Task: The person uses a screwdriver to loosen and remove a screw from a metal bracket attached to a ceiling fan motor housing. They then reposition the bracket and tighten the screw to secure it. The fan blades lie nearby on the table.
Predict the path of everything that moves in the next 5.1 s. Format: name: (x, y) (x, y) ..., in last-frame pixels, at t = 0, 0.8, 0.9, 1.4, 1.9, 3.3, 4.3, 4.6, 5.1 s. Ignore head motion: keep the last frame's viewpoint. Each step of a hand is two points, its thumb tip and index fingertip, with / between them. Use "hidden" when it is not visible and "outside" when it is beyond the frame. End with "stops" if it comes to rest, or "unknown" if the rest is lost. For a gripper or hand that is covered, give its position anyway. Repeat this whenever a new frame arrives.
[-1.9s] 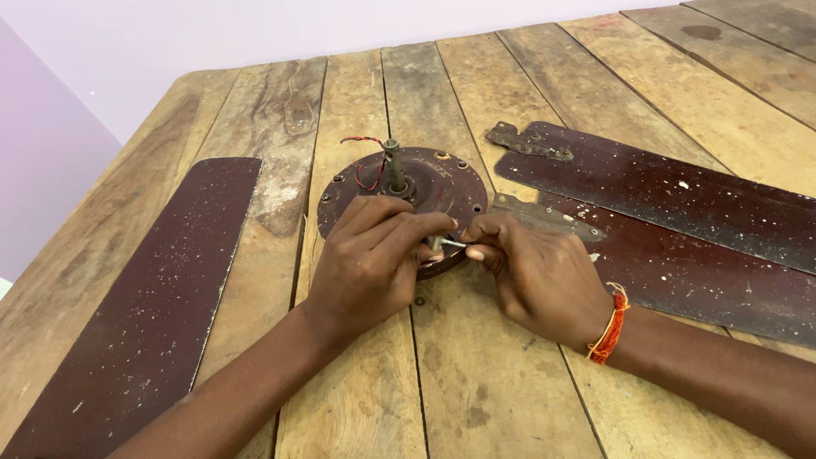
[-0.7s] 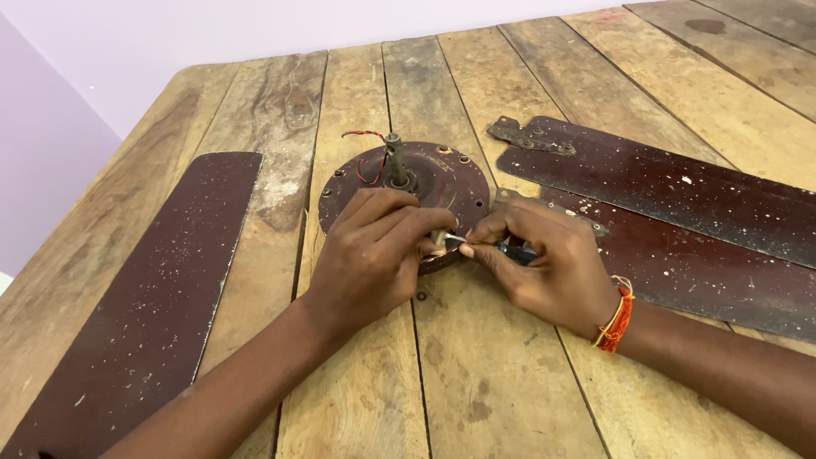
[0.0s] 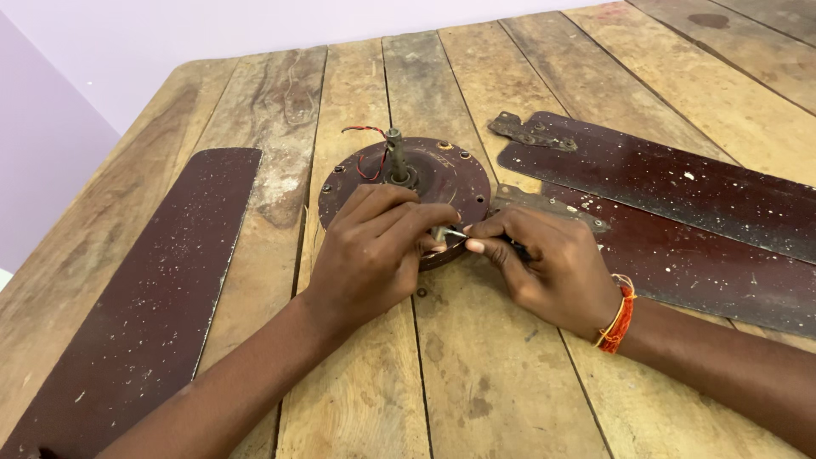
small blue-handled screwdriver: (487, 241) (489, 240) (487, 240) (483, 240) (487, 225) (482, 222) (480, 228) (482, 229) (485, 233)
metal bracket with terminal block: (437, 235) (437, 234) (436, 233) (431, 233) (413, 213) (410, 218) stops
left hand: (431, 228)/(450, 215) (426, 232)/(444, 217) (424, 235)/(440, 222) (446, 239)/(446, 226) (434, 219)/(425, 204) (424, 225)/(424, 203) (429, 228)/(421, 201) stops
right hand: (477, 242)/(474, 237) (476, 245)/(472, 232) (475, 241)/(471, 227) (470, 242)/(470, 233) (477, 231)/(484, 214) (487, 225)/(482, 217) (476, 234)/(478, 221) (480, 231)/(480, 222) (478, 243)/(480, 222)

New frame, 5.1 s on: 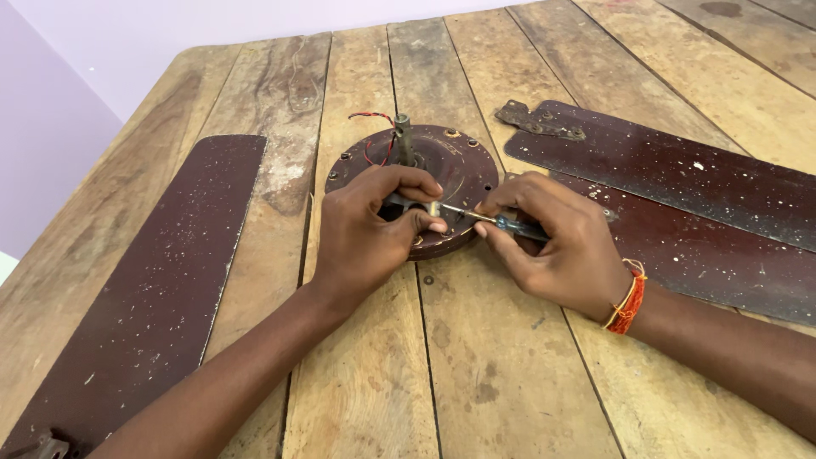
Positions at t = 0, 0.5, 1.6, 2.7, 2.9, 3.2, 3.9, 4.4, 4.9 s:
small blue-handled screwdriver: (495, 221) (488, 219) (491, 227) (496, 231) (493, 231) (493, 217) (493, 196) stops
left hand: (440, 215)/(430, 186) (441, 218)/(432, 189) (438, 218)/(433, 191) (427, 216)/(445, 202) (435, 216)/(443, 203) (435, 211)/(437, 197) (431, 210)/(422, 161) (426, 210)/(424, 174) (427, 211)/(428, 178)
right hand: (487, 231)/(489, 209) (488, 228)/(480, 213) (488, 235)/(484, 224) (480, 239)/(480, 214) (480, 237)/(487, 209) (481, 227)/(509, 209) (497, 206)/(499, 189) (502, 202)/(500, 189) (502, 199)/(501, 190)

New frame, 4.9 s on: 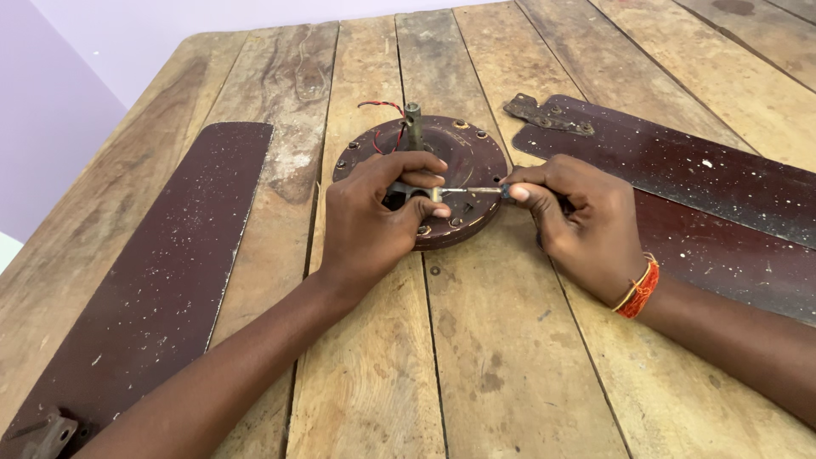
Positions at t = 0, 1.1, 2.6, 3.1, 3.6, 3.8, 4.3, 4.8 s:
small blue-handled screwdriver: (504, 191) (504, 201) (496, 203) (506, 208) stops
right hand: (512, 189)/(511, 179) (496, 215)/(507, 191) (506, 204)/(501, 197) (497, 217)/(501, 203) (489, 228)/(499, 200) (492, 217)/(491, 204) (491, 222)/(492, 203) (489, 217)/(494, 197)

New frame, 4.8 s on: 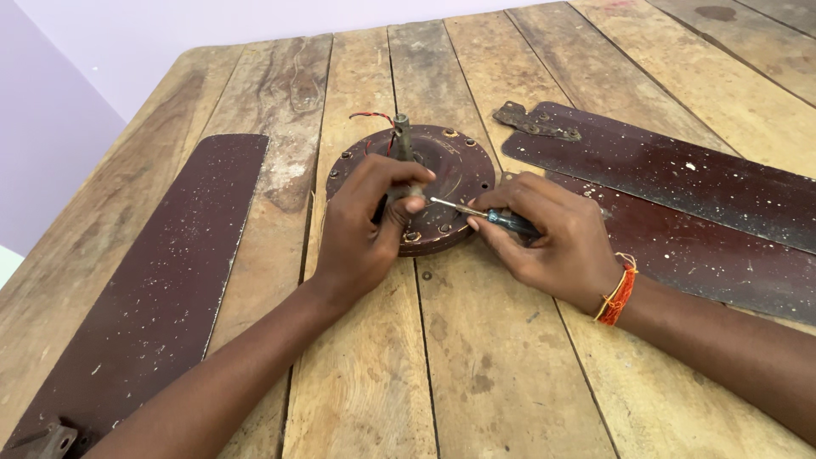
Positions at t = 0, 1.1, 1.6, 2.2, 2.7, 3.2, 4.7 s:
metal bracket with terminal block: (404, 196) (395, 212) (405, 201) (409, 198) (410, 188) (412, 189) (422, 186)
left hand: (426, 195)/(424, 176) (379, 155)/(397, 157) (399, 203)/(405, 141) (411, 210)/(428, 175) (418, 192)/(420, 169) (419, 196)/(424, 174) (422, 178)/(434, 159)
right hand: (475, 224)/(478, 204) (467, 240)/(468, 221) (472, 235)/(470, 213) (469, 237)/(468, 213) (476, 220)/(473, 199) (475, 222)/(472, 204) (477, 219)/(476, 191)

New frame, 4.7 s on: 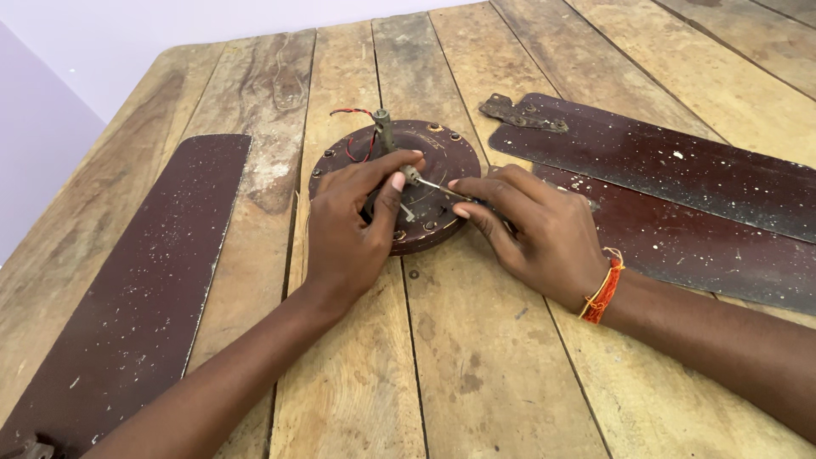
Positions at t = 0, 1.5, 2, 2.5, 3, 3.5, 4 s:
left hand: (403, 174)/(414, 154) (400, 177)/(413, 153) (394, 174)/(411, 155) (400, 178)/(414, 157) (409, 188)/(415, 151) (399, 187)/(404, 147) (390, 182)/(401, 165)

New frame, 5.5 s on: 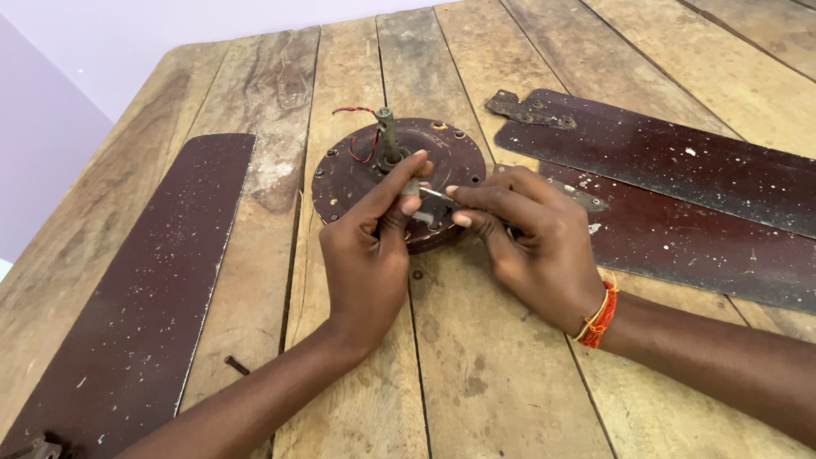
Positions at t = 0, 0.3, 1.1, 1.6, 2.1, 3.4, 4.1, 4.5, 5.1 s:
left hand: (417, 201)/(420, 154) (404, 189)/(420, 155) (390, 187)/(423, 165) (390, 192)/(421, 164) (392, 185)/(419, 157) (396, 188)/(414, 149) (404, 192)/(419, 151) (417, 200)/(431, 157) (416, 205)/(419, 155)
right hand: (465, 212)/(453, 192) (463, 217)/(453, 191) (466, 215)/(453, 198) (473, 213)/(452, 194) (463, 212)/(453, 193) (462, 217)/(450, 198) (462, 208)/(457, 194) (476, 197)/(468, 187) (465, 208)/(464, 197)

